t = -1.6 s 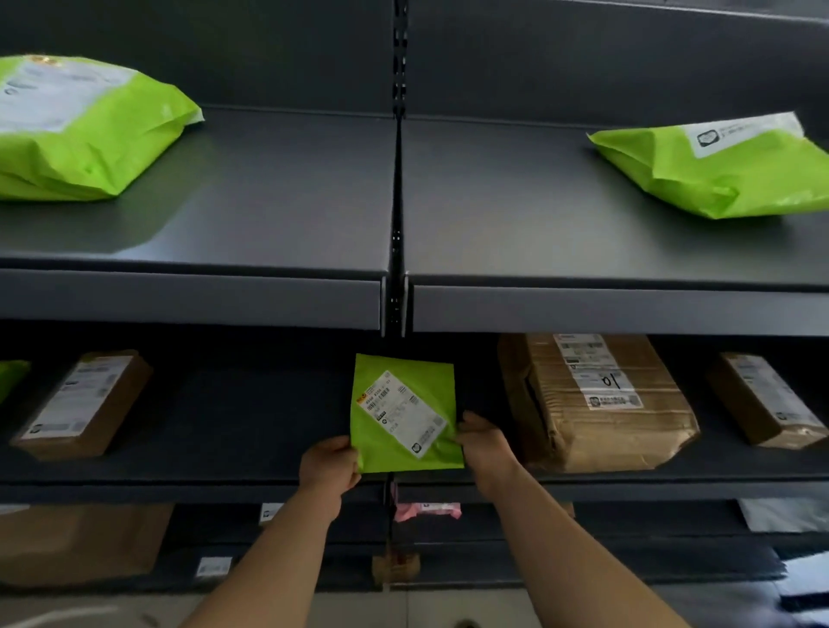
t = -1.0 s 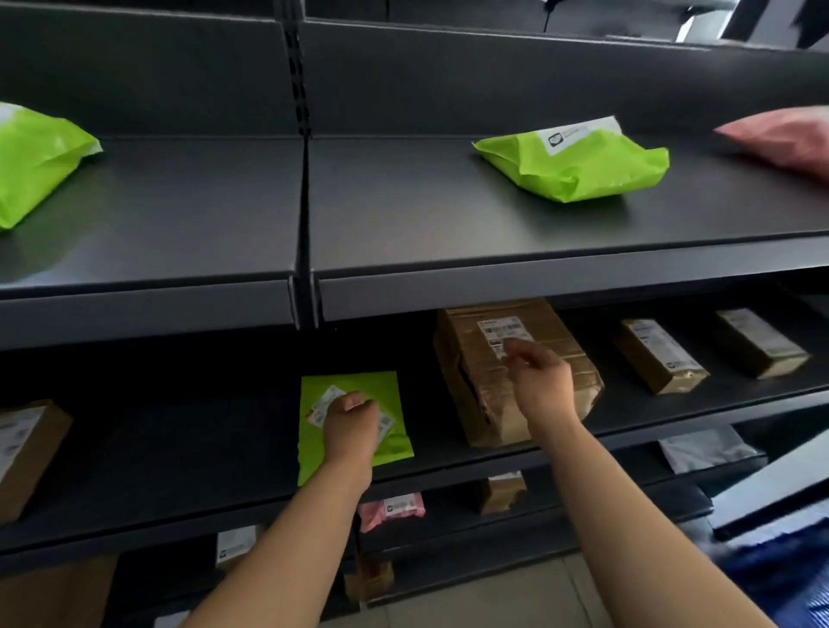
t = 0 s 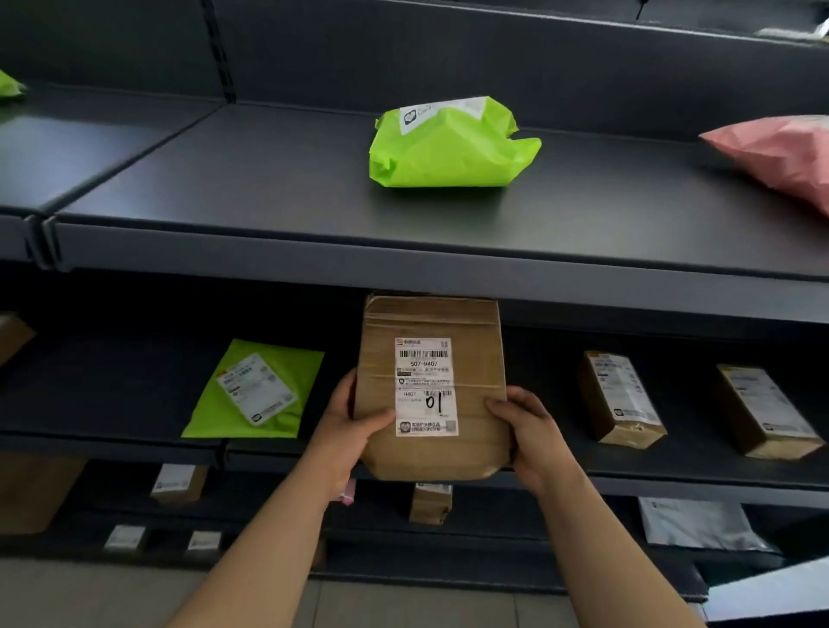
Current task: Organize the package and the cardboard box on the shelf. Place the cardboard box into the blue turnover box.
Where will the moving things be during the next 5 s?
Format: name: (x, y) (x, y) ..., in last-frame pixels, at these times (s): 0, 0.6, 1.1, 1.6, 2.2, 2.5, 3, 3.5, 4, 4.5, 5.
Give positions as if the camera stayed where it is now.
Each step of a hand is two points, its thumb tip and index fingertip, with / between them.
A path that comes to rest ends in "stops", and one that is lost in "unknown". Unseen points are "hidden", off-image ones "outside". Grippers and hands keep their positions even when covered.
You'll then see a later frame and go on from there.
medium cardboard box marked 10: (431, 386) (431, 398) (437, 411) (546, 498) outside outside outside outside outside outside outside
left hand: (399, 414)/(371, 366) (398, 437)/(364, 382) (401, 425)/(377, 378) (487, 461)/(484, 426) outside outside outside outside outside outside outside
right hand: (485, 404)/(489, 396) (484, 425)/(489, 412) (497, 427)/(502, 418) (629, 559)/(628, 547) outside outside outside outside outside outside outside

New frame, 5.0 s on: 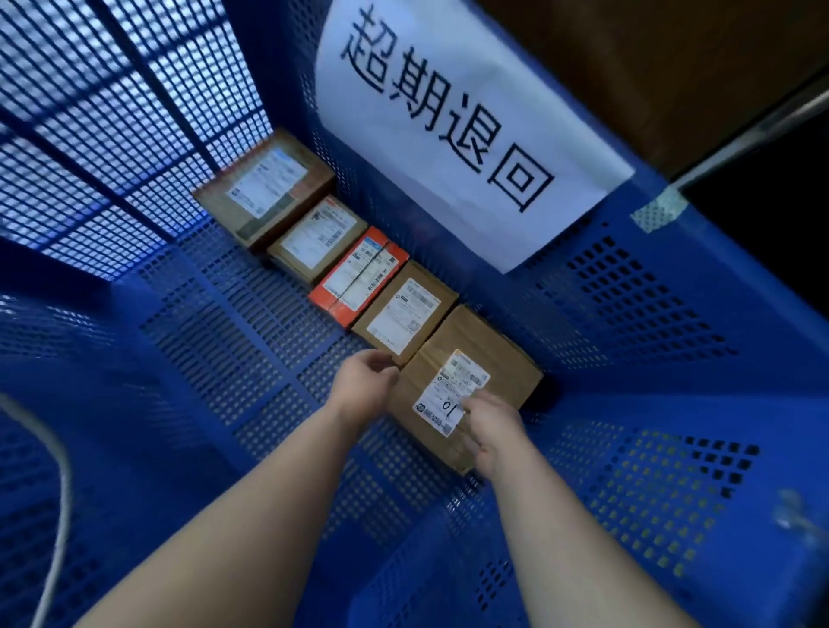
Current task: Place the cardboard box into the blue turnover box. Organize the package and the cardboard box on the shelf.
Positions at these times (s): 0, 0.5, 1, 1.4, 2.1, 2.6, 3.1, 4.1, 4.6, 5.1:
left hand: (395, 364)/(395, 351) outside unknown
right hand: (461, 404)/(462, 392) (204, 295)/(164, 228) unknown

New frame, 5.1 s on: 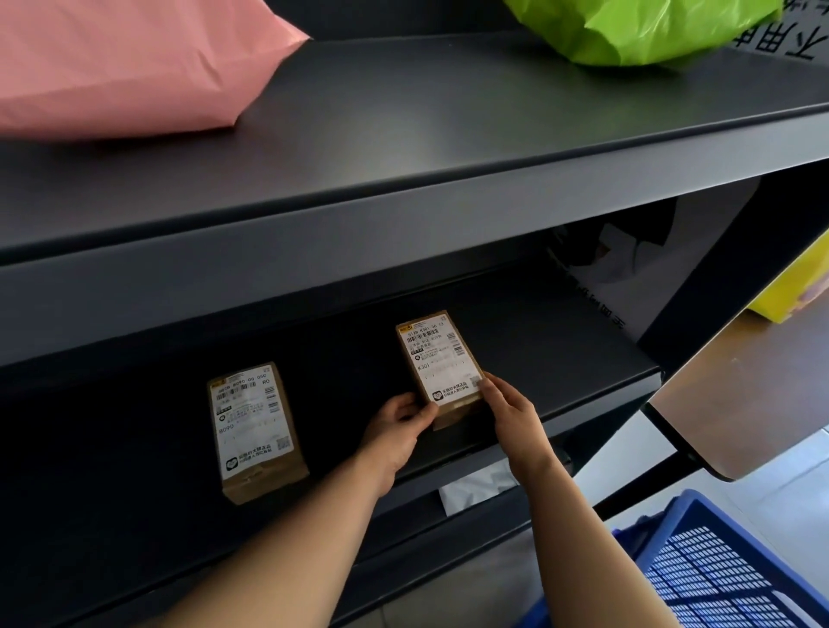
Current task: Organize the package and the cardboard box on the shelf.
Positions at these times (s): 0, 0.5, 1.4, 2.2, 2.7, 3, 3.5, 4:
left hand: (440, 404)/(427, 394) (387, 422)/(389, 409) unknown
right hand: (483, 380)/(471, 373) (471, 391)/(483, 365) outside unknown

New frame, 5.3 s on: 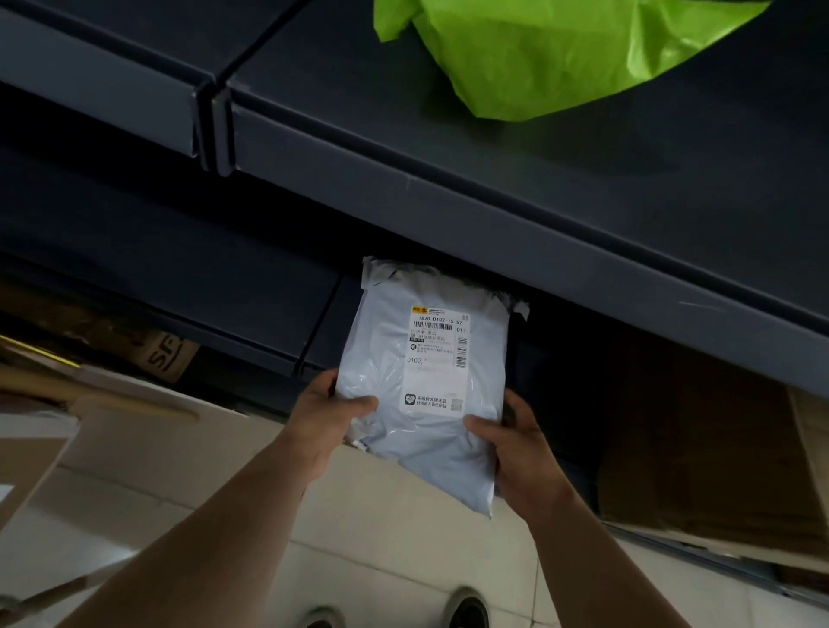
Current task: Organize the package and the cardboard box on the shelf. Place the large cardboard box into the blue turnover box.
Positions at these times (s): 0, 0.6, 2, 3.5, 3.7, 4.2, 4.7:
pale grey plastic mailer bag: (427, 379) (429, 363) (429, 363) (429, 363) (429, 363) hidden hidden
large cardboard box with two labels: (719, 453) (719, 453) (733, 507) outside outside outside hidden
left hand: (376, 407)/(368, 385) (384, 398)/(339, 385) outside/(747, 528) outside unknown
right hand: (460, 426)/(478, 393) (490, 414)/(497, 401) outside outside unknown

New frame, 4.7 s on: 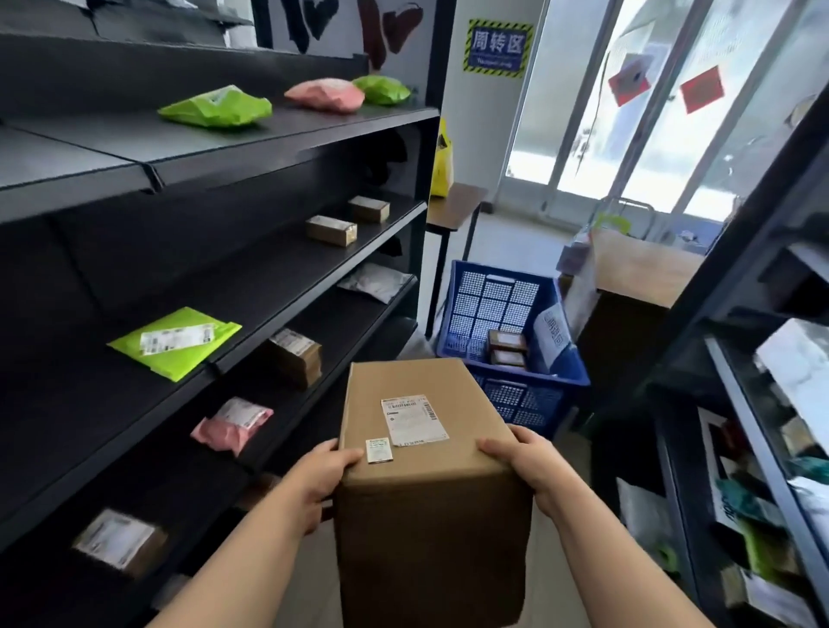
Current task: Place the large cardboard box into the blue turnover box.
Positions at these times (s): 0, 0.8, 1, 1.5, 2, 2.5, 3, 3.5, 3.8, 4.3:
large cardboard box with two labels: (430, 473) (497, 284) (509, 274) (519, 264) (498, 279) (486, 306) (476, 322) (473, 324) (474, 318) (475, 295)
left hand: (364, 451)/(353, 440) (469, 259)/(464, 260) (485, 250)/(474, 250) (500, 253)/(485, 259) (482, 273)/(473, 277) (475, 310)/(465, 308) (464, 334)/(452, 330) (459, 343)/(448, 339) (462, 336)/(454, 335) (456, 302)/(456, 302)
right hand: (475, 440)/(494, 425) (535, 271)/(547, 274) (543, 259)/(557, 267) (545, 260)/(551, 266) (519, 281)/(524, 288) (504, 317)/(505, 318) (490, 338)/(494, 338) (486, 347)/(495, 348) (484, 338)/(492, 339) (470, 304)/(468, 303)

